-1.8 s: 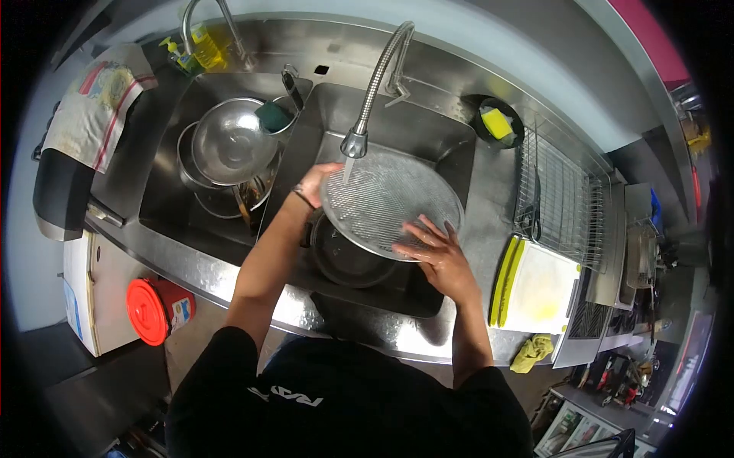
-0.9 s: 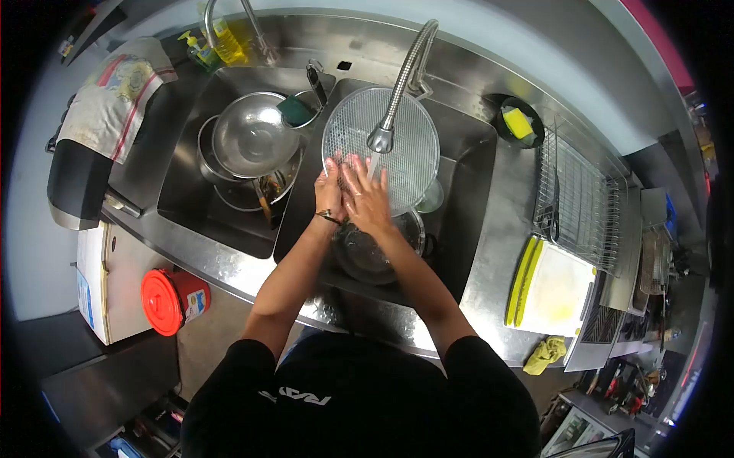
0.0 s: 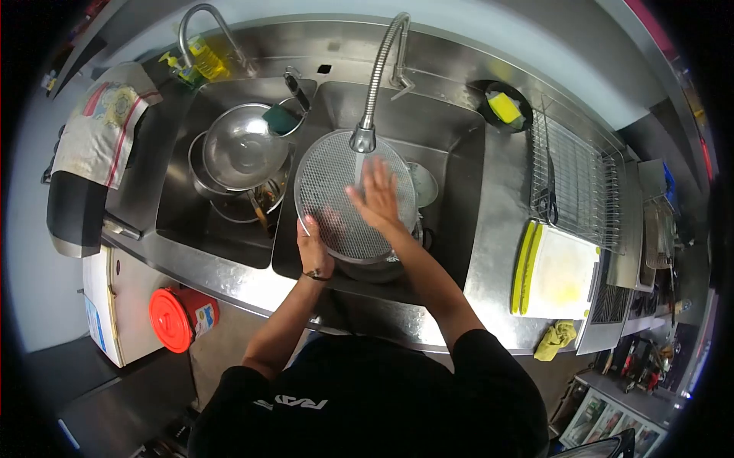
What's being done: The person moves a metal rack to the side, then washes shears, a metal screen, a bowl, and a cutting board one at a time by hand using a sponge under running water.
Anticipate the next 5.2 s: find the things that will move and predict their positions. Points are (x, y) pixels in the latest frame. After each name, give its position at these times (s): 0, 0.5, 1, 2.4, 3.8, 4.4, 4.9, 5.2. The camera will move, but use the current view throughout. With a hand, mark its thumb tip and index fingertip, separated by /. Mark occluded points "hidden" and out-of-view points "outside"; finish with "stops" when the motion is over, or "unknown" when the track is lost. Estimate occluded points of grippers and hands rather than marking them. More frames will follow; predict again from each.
round metal mesh screen: (354, 196) (372, 221) (378, 225) (367, 171) (370, 225) (410, 217) (436, 209) (504, 196)
left hand: (309, 214)/(316, 204) (324, 217)/(334, 211) (325, 216)/(335, 213) (314, 206)/(314, 208) (333, 232)/(339, 217) (349, 195)/(367, 191) (361, 166)/(367, 170) (388, 182)/(377, 168)
right hand: (357, 180)/(379, 157) (350, 175)/(367, 145) (339, 203)/(338, 175) (432, 156)/(426, 156) (342, 174)/(359, 152) (437, 248)/(434, 240) (496, 240)/(492, 229) (512, 233)/(515, 232)

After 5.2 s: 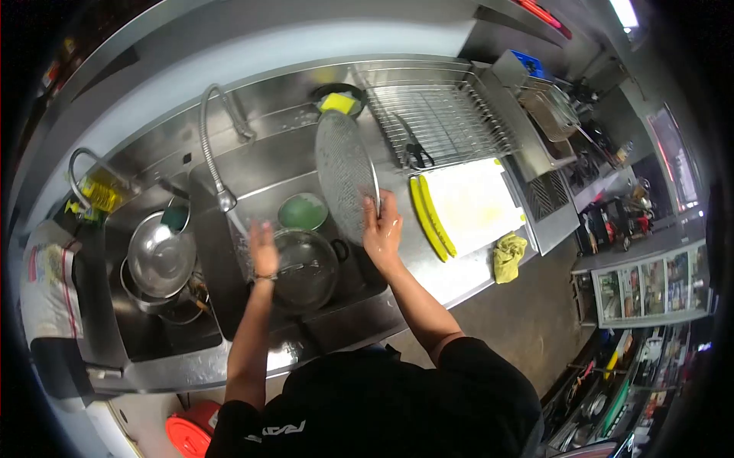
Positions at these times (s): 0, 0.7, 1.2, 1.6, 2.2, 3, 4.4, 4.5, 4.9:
round metal mesh screen: (345, 175) (233, 227) (201, 257) (330, 194) (304, 150) (483, 67) (430, 55) stops
left hand: (266, 221)/(256, 215) (195, 252)/(197, 244) (167, 283)/(166, 277) (273, 260)/(252, 247) (264, 290)/(260, 284) (267, 297)/(263, 292) (291, 261)/(289, 256) (281, 246)/(279, 242) (289, 215)/(280, 222)
right hand: (370, 198)/(374, 196) (286, 209)/(282, 208) (253, 237)/(251, 241) (344, 190)/(353, 188) (371, 153)/(365, 145) (473, 54)/(490, 55) (456, 229)/(453, 226) (465, 239)/(464, 236) (463, 260)/(463, 255)

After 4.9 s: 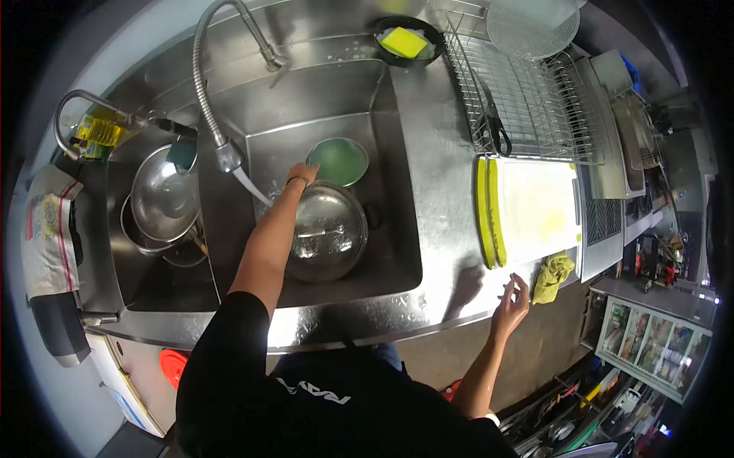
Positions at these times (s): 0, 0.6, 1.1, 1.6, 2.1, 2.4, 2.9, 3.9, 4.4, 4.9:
small steel bowl: (337, 161) (307, 143) (267, 199) (291, 216) (282, 215) (287, 212) (290, 203) (290, 207) (298, 191) (277, 189)
yellow sponge: (404, 42) (397, 41) (373, 30) (288, 201) (291, 222) (297, 255) (344, 177) (313, 179) (351, 178) (320, 220)
left hand: (319, 163)/(308, 169) (284, 157)/(275, 138) (262, 226)/(241, 207) (289, 242)/(256, 223) (267, 241)/(236, 216) (253, 230)/(243, 211) (235, 206)/(268, 193) (241, 200)/(259, 224) (242, 182)/(264, 190) (233, 184)/(251, 181)
right hand: (512, 280)/(514, 273) (406, 41)/(412, 26) (363, 40)/(382, 13) (297, 212)/(295, 195) (288, 232)/(283, 209) (271, 257)/(269, 247) (317, 169)/(320, 172) (289, 196)/(291, 178) (338, 123)/(343, 121) (316, 195)/(309, 185)

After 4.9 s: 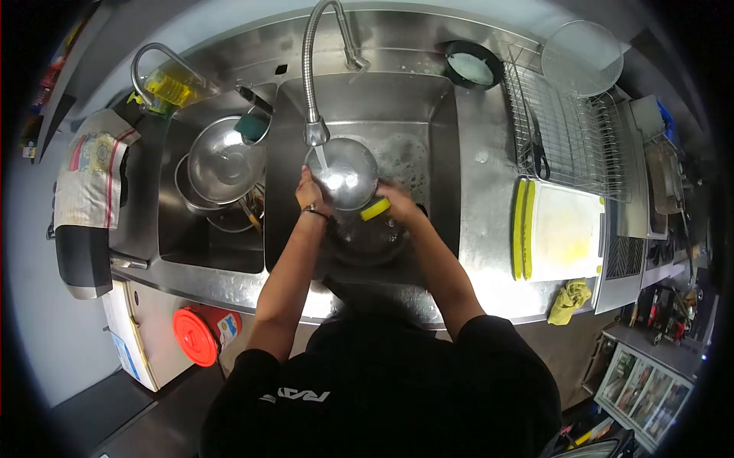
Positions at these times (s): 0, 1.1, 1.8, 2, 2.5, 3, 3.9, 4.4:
small steel bowl: (341, 174) (325, 184) (347, 177) (363, 174) (366, 191) (333, 193) (328, 185) (346, 157)
yellow sponge: (375, 208) (471, 68) stops
left hand: (303, 161)/(319, 162) (281, 173)/(297, 173) (304, 169)/(319, 167) (316, 148)/(347, 155) (331, 187)/(320, 169) (298, 190)/(305, 187) (286, 178)/(295, 177) (318, 160)/(327, 162)
right hand: (377, 185)/(370, 176) (314, 175)/(317, 149) (378, 148)/(369, 152) (364, 198)/(364, 193) (336, 176)/(340, 167) (343, 213)/(343, 205) (336, 226)/(339, 215) (360, 166)/(365, 159)

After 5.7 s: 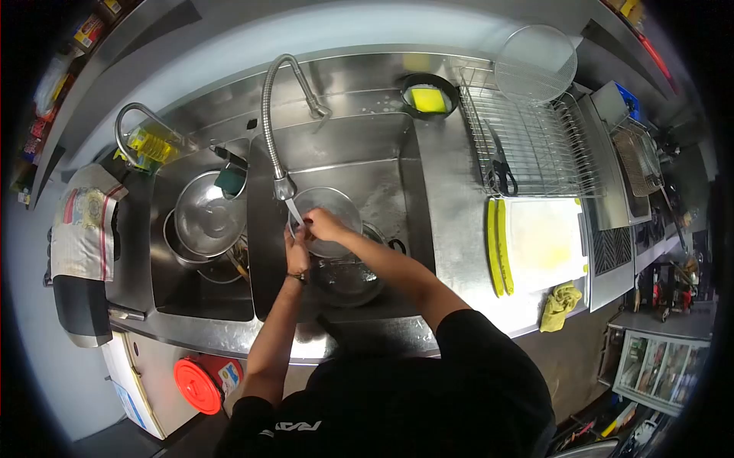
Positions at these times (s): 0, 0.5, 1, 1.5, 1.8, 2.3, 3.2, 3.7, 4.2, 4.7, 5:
small steel bowl: (323, 222) (308, 220) (362, 223) (366, 121) (371, 207) (341, 227) (330, 215) (328, 217) (381, 222) (522, 128) (509, 135)
left hand: (301, 227)/(293, 219) (288, 232)/(288, 227) (319, 217)/(328, 222) (315, 219)/(320, 215) (311, 236)/(316, 234) (312, 225)/(325, 219) (310, 218)/(298, 206) (286, 220)/(295, 219) (306, 242)/(310, 239) (315, 267)/(317, 263) (322, 269)/(323, 267)
right hand: (302, 222)/(299, 218) (318, 217)/(322, 202) (368, 251)/(382, 234) (363, 146)/(391, 135) (382, 241)/(394, 225) (364, 264)/(368, 247) (361, 203)/(364, 199) (341, 253)/(344, 248) (417, 206)/(401, 204) (544, 146)/(538, 132) (514, 145)/(515, 143)

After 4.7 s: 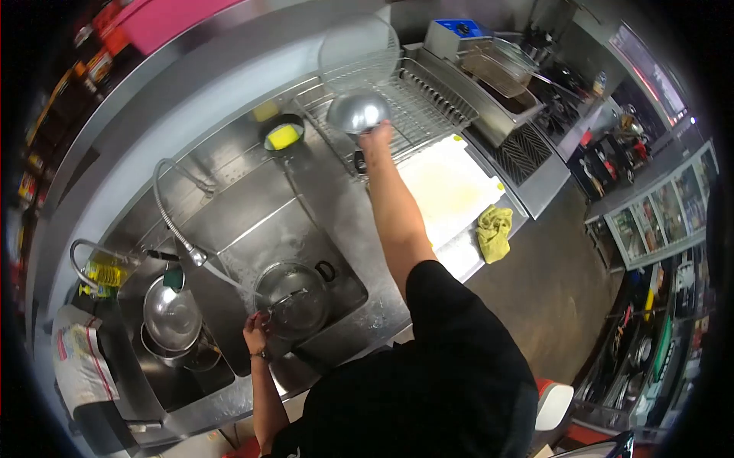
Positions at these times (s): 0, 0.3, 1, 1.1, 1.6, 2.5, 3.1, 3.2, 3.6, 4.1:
yellow sponge: (282, 136) (282, 136) (282, 136) (282, 136) (282, 136) (282, 136) (282, 136) (282, 136) (297, 132) (260, 258)
white cutting board with lime edges: (448, 191) (448, 191) (448, 191) (448, 191) (437, 181) (335, 227) (245, 278) (245, 281) (256, 283) (261, 283)
left hand: (259, 312)/(260, 309) (265, 312)/(267, 310) (288, 278)/(291, 275) (294, 278)/(298, 276) (290, 280)/(294, 276) (237, 307)/(242, 300) (213, 316)/(211, 312) (211, 311)/(211, 305) (225, 302)/(220, 297) (246, 299)/(246, 301)
right hand: (385, 114)/(375, 106) (365, 129)/(368, 127) (466, 194)/(463, 196) (471, 189)/(465, 191) (470, 186)/(466, 190) (376, 189)/(375, 188) (213, 242)/(213, 238) (219, 246)/(217, 243) (290, 138)/(293, 122) (256, 262)/(249, 247)

